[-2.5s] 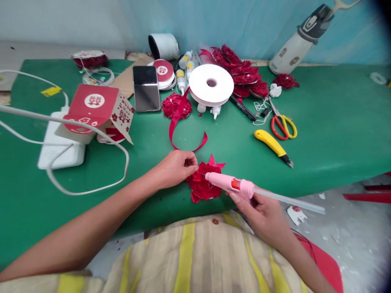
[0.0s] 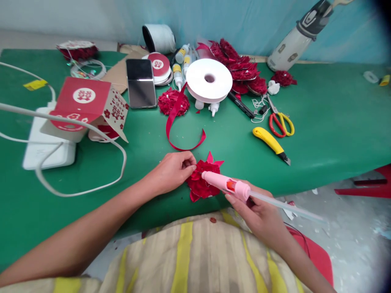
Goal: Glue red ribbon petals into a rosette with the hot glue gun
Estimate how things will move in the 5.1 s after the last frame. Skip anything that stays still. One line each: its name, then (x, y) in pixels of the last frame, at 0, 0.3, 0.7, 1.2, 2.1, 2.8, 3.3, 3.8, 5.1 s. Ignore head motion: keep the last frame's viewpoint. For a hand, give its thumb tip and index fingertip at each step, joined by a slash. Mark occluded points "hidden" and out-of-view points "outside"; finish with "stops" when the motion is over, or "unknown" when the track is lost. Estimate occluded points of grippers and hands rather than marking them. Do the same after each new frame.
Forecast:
pink hot glue gun: (228, 184) (226, 184) (231, 186) (226, 185) (227, 185) (227, 185) (229, 187) (273, 196) (257, 171)
red ribbon rosette: (203, 180) (203, 180) (204, 180) (204, 180) (204, 181) (204, 181) (204, 181) (205, 181) (210, 185)
right hand: (230, 198)/(224, 188) (227, 197)/(223, 188) (232, 200)/(227, 190) (228, 199)/(223, 190) (228, 199)/(226, 197) (229, 199)/(228, 197) (230, 201)/(228, 196) (265, 214)/(261, 203) (265, 172)/(243, 181)

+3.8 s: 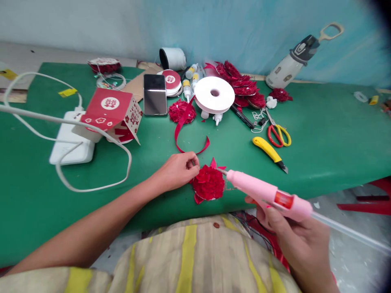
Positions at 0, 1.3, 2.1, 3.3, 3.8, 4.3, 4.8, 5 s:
pink hot glue gun: (270, 196) (257, 174) (252, 171) (260, 168) (258, 182) (259, 188) (253, 192) (252, 193)
red ribbon rosette: (208, 183) (214, 184) (210, 183) (215, 185) stops
left hand: (197, 168)/(198, 170) (202, 170)/(204, 169) (199, 159)/(197, 162) (196, 162)/(191, 171) (204, 171)/(202, 163) (205, 176)/(199, 174) (207, 181)/(208, 177) (208, 182)/(208, 173)
right hand: (263, 212)/(260, 202) (263, 176)/(244, 183) (260, 175)/(244, 173) (269, 173)/(250, 176) (262, 187)/(247, 190) (263, 195)/(249, 196) (257, 201)/(242, 199) (255, 202)/(241, 200)

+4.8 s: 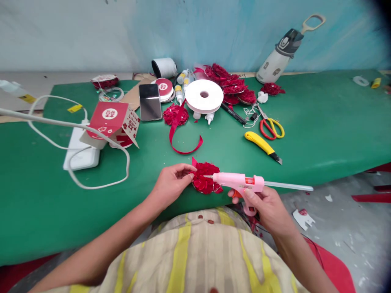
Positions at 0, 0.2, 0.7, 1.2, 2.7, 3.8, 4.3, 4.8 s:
pink hot glue gun: (241, 182) (240, 183) (237, 184) (239, 183) (228, 187) (234, 186) (228, 189) (230, 186)
left hand: (198, 175)/(199, 172) (199, 176)/(200, 168) (198, 174)/(198, 170) (198, 175)/(197, 175) (195, 178)/(197, 177) (201, 178)/(200, 179) (201, 178)/(200, 178) (197, 185)/(202, 188)
right hand: (242, 190)/(232, 190) (241, 191)/(231, 191) (238, 190)/(229, 193) (239, 189)/(230, 192) (230, 196)/(224, 193) (236, 197)/(229, 196) (230, 200)/(226, 199) (234, 195)/(228, 197)

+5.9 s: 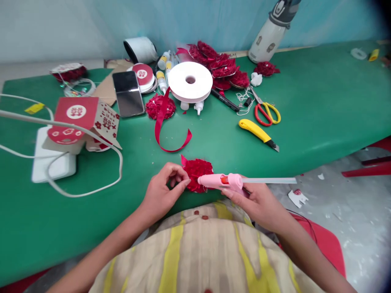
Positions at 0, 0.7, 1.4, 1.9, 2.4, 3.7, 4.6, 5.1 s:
left hand: (188, 180)/(185, 178) (185, 179)/(186, 174) (185, 180)/(188, 173) (183, 182)/(186, 173) (192, 193)/(194, 190) (188, 190)/(194, 191) stops
right hand: (226, 191)/(221, 192) (231, 195)/(227, 196) (226, 199)/(225, 201) (224, 198)/(220, 197) (224, 198)/(217, 190) (226, 196)/(221, 194) (225, 195)/(221, 195) (227, 193)/(221, 190)

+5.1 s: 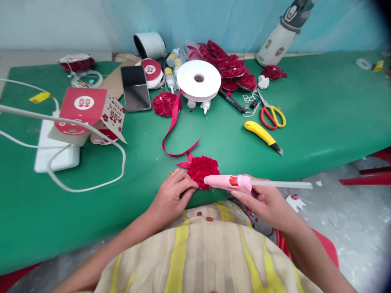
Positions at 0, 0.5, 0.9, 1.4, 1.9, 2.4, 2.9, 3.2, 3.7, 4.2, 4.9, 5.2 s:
pink hot glue gun: (229, 183) (230, 185) (230, 182) (229, 180) (233, 182) (227, 184) (223, 189) (226, 187) (224, 186) (229, 188) (225, 188) (224, 190)
left hand: (193, 188)/(200, 189) (195, 175)/(195, 179) (193, 175)/(194, 179) (192, 175)/(192, 179) (191, 175)/(191, 178) (190, 178)/(193, 176) (192, 177)/(193, 178) (190, 176)/(190, 178) (190, 176)/(197, 176) (194, 175)/(198, 177) stops
right hand: (234, 193)/(227, 190) (234, 195)/(229, 193) (234, 192)/(229, 191) (232, 190)/(230, 196) (236, 193)/(234, 195) (231, 195)/(224, 187) (230, 197)/(219, 187) (232, 198)/(223, 187) (229, 197)/(222, 189) (234, 199)/(227, 190) (231, 198)/(223, 189) (231, 200)/(221, 190)

